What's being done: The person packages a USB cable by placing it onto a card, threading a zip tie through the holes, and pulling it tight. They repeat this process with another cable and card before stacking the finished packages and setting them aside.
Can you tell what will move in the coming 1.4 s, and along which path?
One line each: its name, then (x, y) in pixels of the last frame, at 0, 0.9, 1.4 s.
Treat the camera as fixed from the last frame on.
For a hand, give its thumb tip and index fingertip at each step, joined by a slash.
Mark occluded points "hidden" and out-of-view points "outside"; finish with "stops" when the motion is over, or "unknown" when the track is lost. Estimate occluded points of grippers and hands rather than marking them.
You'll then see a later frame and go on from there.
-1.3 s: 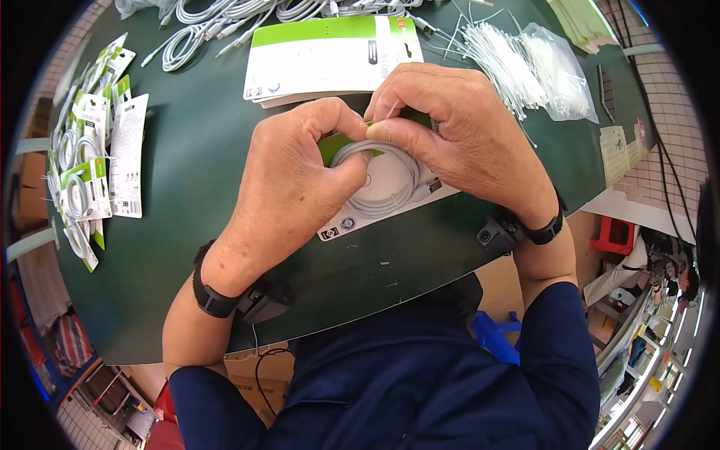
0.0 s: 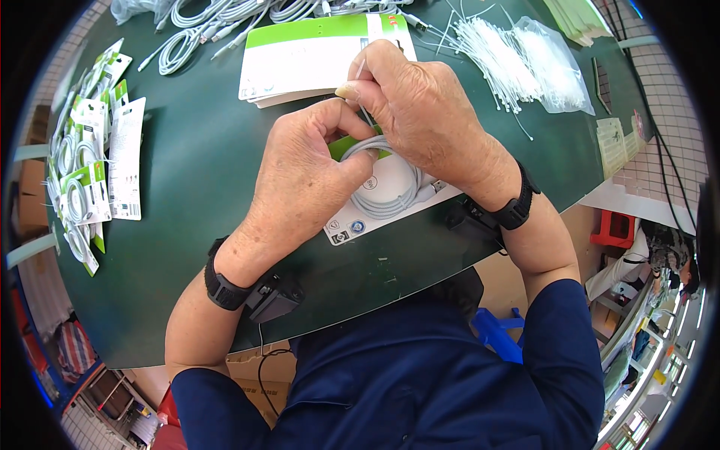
white zip tie: (361, 85) (361, 103) (383, 135)
right hand: (349, 91)/(365, 82) (356, 96)/(364, 88) (382, 151)/(359, 139)

